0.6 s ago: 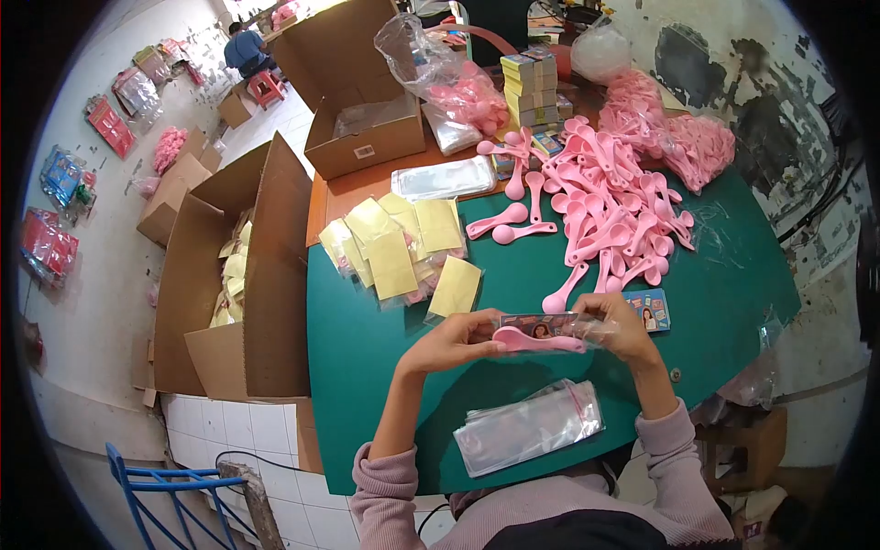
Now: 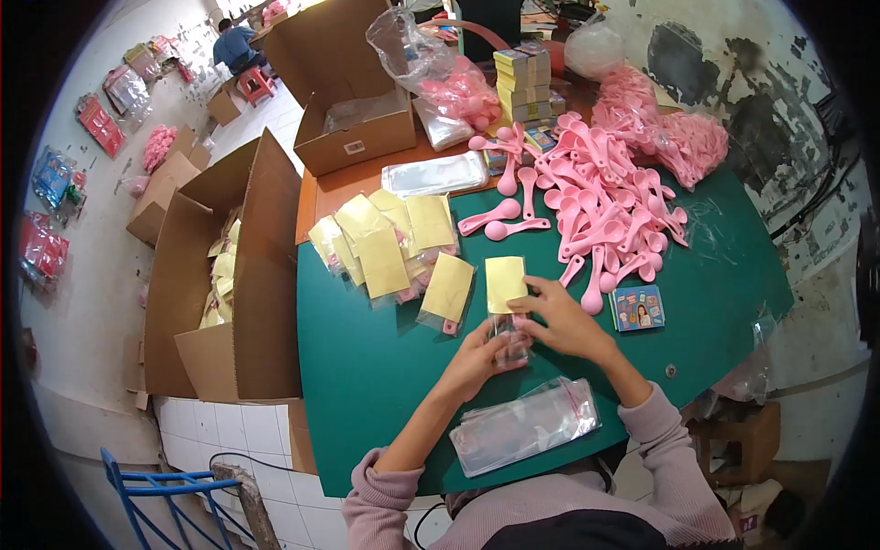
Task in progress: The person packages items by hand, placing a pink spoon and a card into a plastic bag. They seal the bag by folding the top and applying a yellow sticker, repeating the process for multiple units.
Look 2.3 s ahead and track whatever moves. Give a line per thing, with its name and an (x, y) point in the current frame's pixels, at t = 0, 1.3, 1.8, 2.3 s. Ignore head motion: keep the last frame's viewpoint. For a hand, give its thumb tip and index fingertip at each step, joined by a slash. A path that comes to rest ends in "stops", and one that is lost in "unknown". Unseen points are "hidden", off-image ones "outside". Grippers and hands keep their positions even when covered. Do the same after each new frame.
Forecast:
left hand: (507, 332)/(516, 320) (485, 352)/(502, 363) (480, 348)/(505, 348) (486, 344)/(514, 341)
right hand: (520, 324)/(514, 304) (497, 376)/(500, 367) (669, 260)/(669, 248) (533, 342)/(531, 325)

